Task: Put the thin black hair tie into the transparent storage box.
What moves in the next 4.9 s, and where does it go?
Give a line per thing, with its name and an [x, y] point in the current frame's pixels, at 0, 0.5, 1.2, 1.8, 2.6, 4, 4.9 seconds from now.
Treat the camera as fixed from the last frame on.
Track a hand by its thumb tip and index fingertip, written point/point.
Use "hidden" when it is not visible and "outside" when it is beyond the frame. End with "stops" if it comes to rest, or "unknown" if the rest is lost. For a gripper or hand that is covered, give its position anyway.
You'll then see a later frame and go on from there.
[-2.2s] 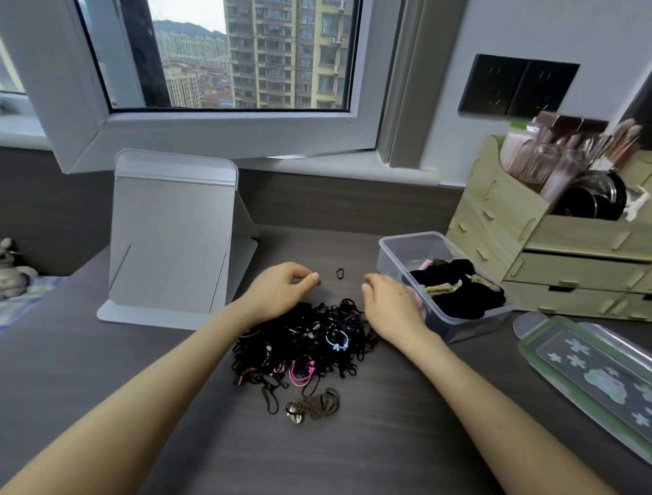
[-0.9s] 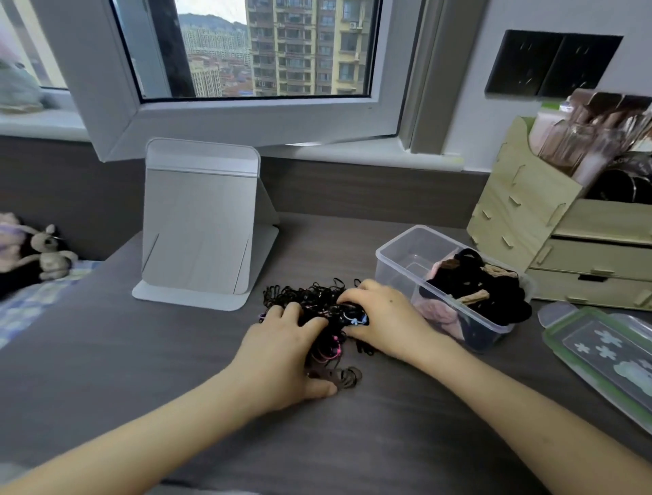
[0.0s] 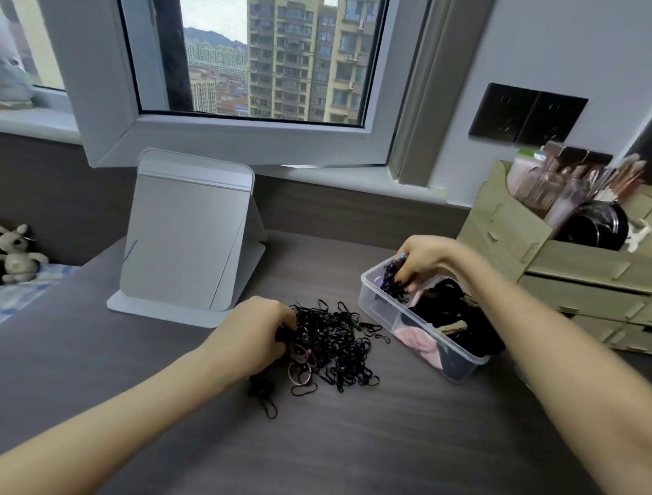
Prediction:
bunch of thin black hair ties: [321, 345] [313, 340] [340, 345] [335, 345] [307, 340] [305, 340] [315, 343]
left hand: [280, 337]/[299, 326] [311, 309]/[310, 304] [401, 265]/[396, 262] [410, 256]/[410, 260] [287, 351]/[302, 310] [336, 269]/[340, 259] [381, 252]/[398, 258]
right hand: [402, 285]/[399, 284] [404, 270]/[396, 254] [437, 282]/[432, 272] [428, 272]/[422, 264] [325, 352]/[322, 329] [416, 267]/[404, 254] [427, 278]/[418, 265]

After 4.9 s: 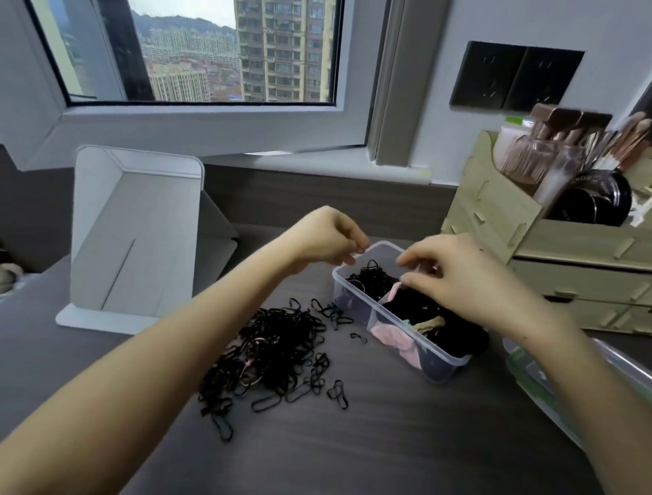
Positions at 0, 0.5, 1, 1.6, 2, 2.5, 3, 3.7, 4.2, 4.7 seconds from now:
bunch of thin black hair ties: [273, 352] [270, 354] [276, 352] [278, 353] [285, 350] [278, 350] [265, 350] [274, 358] [266, 355] [281, 364]
left hand: [350, 245]/[369, 250] [261, 421]/[251, 317] [289, 379]/[279, 302] [296, 374]/[292, 311] [284, 375]/[295, 315] [287, 359]/[297, 311] [279, 328]/[276, 289] [261, 380]/[266, 320] [260, 389]/[268, 304] [278, 393]/[287, 314]
right hand: [398, 272]/[389, 257] [291, 398]/[309, 299] [291, 357]/[293, 338] [373, 254]/[380, 257] [374, 276]/[367, 264] [345, 342]/[340, 315] [307, 336]/[291, 309] [281, 395]/[285, 320] [280, 346]/[276, 333] [354, 253]/[352, 250]

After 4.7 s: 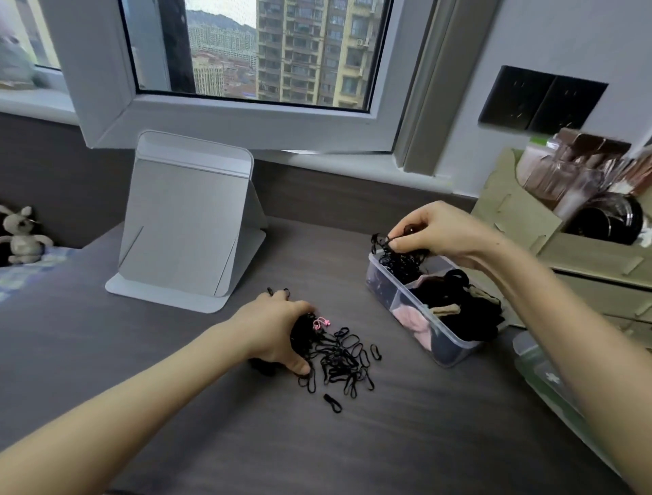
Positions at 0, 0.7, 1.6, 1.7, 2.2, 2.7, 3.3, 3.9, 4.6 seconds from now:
bunch of thin black hair ties: [316, 342] [303, 338] [279, 335] [279, 334] [316, 256] [410, 263] [411, 269] [410, 267] [405, 271]
left hand: [308, 370]/[316, 301] [290, 324]/[308, 314] [272, 288]/[280, 280] [272, 287]/[280, 280] [314, 262]/[320, 258] [403, 260]/[410, 252] [382, 255]/[403, 271] [375, 250]/[404, 260] [315, 259]/[350, 265]
right hand: [388, 248]/[387, 245] [412, 244]/[403, 231] [301, 331]/[300, 319] [305, 329]/[303, 323] [401, 256]/[401, 255] [421, 254]/[411, 249] [435, 259]/[412, 270] [443, 254]/[414, 265] [384, 314]/[371, 315]

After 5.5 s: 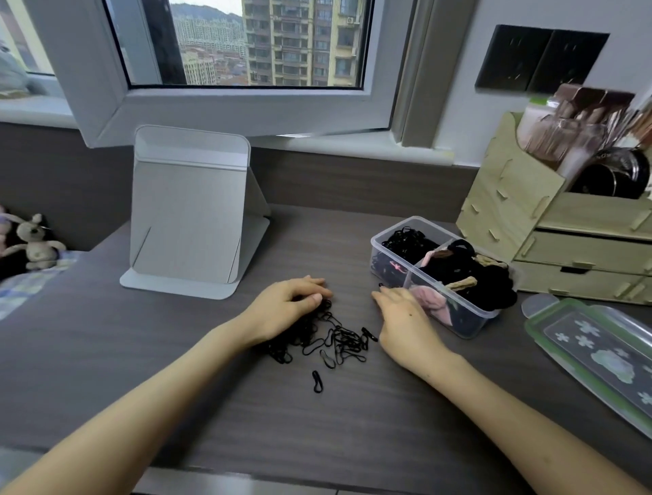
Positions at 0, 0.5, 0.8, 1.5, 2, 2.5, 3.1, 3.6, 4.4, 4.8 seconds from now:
left hand: [321, 297]/[334, 291] [326, 294]/[333, 279] [296, 277]/[309, 268] [273, 274]/[290, 278] [296, 273]/[305, 275] [340, 260]/[349, 260] [332, 264]/[336, 260] [354, 298]/[367, 300] [333, 355]/[321, 325] [327, 336]/[331, 336]
right hand: [385, 318]/[370, 286] [350, 312]/[334, 290] [353, 286]/[339, 272] [294, 344]/[301, 337] [384, 191]/[381, 209] [418, 208]/[413, 210] [425, 212]/[407, 211] [384, 300]/[368, 293] [332, 339]/[331, 329] [352, 319]/[356, 321]

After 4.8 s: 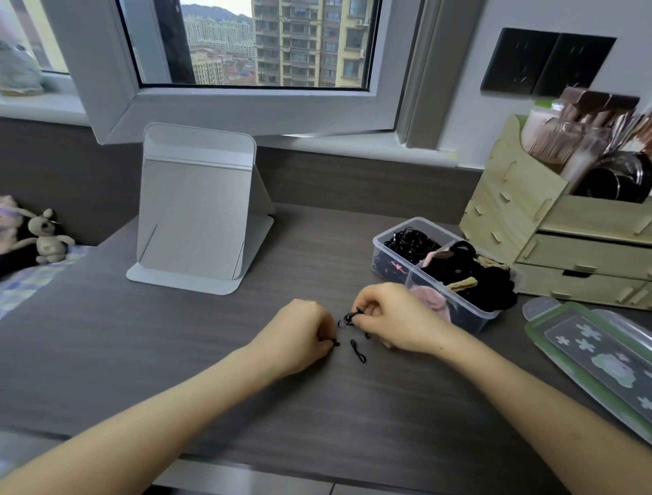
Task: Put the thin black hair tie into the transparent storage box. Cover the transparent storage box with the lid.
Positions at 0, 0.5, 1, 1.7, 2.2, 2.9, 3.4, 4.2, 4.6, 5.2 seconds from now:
transparent storage box: [443, 275] [443, 275] [443, 275] [443, 275] [443, 275] [411, 304] [399, 317] stops
green-rimmed lid with flower print: [601, 359] [601, 359] [601, 359] [601, 359] [601, 359] outside outside [453, 263] [408, 275] [394, 279]
left hand: [328, 333]/[332, 333] [318, 338]/[333, 330] [303, 304]/[306, 307] [405, 220]/[400, 232] [400, 224]/[390, 225] [395, 266]/[405, 244] [431, 295]/[444, 281] [351, 224]/[354, 233] [333, 238]/[326, 246] [329, 260]/[317, 262]
right hand: [353, 316]/[356, 319] [406, 243]/[407, 241] [347, 356]/[356, 344] [445, 225]/[446, 234] [455, 238]/[448, 245] [553, 352]/[549, 349] outside/[644, 259] [471, 221]/[479, 190] [459, 285]/[472, 270] [451, 290]/[463, 273]

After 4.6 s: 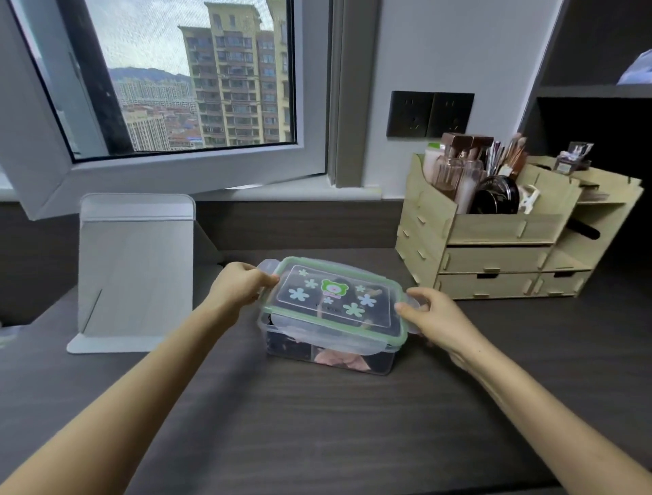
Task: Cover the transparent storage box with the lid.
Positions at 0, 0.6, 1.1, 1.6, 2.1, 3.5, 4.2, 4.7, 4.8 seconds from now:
left hand: [278, 278]/[271, 286] [277, 298]/[266, 302] [277, 300]/[269, 300] [280, 301]/[273, 302] [281, 307]/[271, 307] [286, 288]/[272, 303] [287, 286]/[263, 309] [284, 289]/[268, 317] [284, 290]/[269, 319]
right hand: [392, 301]/[403, 286] [387, 307]/[396, 290] [391, 303]/[401, 282] [394, 301]/[402, 279] [392, 309]/[403, 292] [394, 307]/[406, 315] [395, 311]/[405, 327] [397, 310]/[399, 327] [397, 309]/[398, 326]

